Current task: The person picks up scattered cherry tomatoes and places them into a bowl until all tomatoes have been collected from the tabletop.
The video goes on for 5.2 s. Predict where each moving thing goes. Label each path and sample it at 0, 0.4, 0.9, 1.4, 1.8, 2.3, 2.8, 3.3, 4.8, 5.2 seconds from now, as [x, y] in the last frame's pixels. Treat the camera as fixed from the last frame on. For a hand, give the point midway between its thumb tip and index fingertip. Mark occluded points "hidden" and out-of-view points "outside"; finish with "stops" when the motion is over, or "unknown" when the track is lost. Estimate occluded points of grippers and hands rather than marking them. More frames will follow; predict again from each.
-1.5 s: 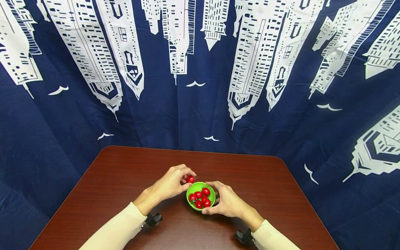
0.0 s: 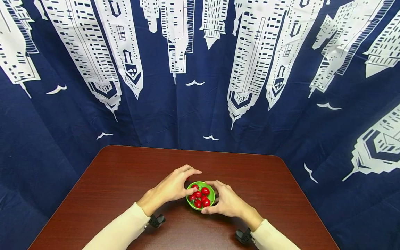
left hand: [204, 181] [200, 181] [190, 179] [183, 183] [182, 185] [183, 186] [183, 186] [184, 186] [185, 182] [187, 181]

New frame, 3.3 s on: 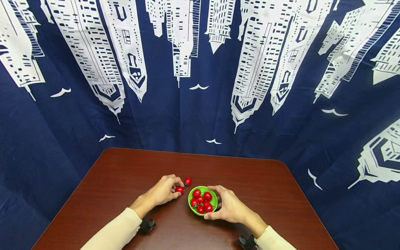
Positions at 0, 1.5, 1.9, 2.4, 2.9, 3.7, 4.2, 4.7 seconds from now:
red cherry tomato: [179, 190] [181, 185] [183, 183] [186, 183] [189, 185] [196, 190] [199, 193] [201, 194]
left hand: [186, 191] [187, 186] [189, 185] [193, 185] [196, 186] [202, 192] [206, 195] [208, 195]

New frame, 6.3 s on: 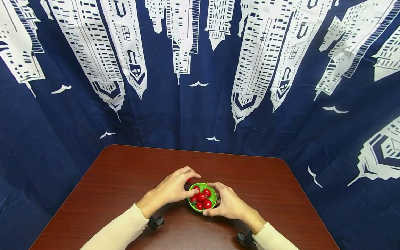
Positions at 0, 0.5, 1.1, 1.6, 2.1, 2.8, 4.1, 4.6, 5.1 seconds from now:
left hand: [204, 184] [197, 179] [193, 176] [193, 176] [194, 178] [194, 179] [193, 177] [194, 176] [198, 176]

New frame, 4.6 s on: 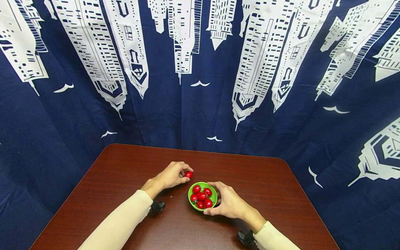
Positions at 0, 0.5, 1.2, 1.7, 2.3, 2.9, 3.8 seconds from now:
red cherry tomato: [189, 175] [192, 175] [195, 181] [195, 186] [196, 194] [199, 198] [195, 196]
left hand: [195, 175] [199, 176] [201, 183] [202, 187] [203, 195] [206, 199] [206, 199]

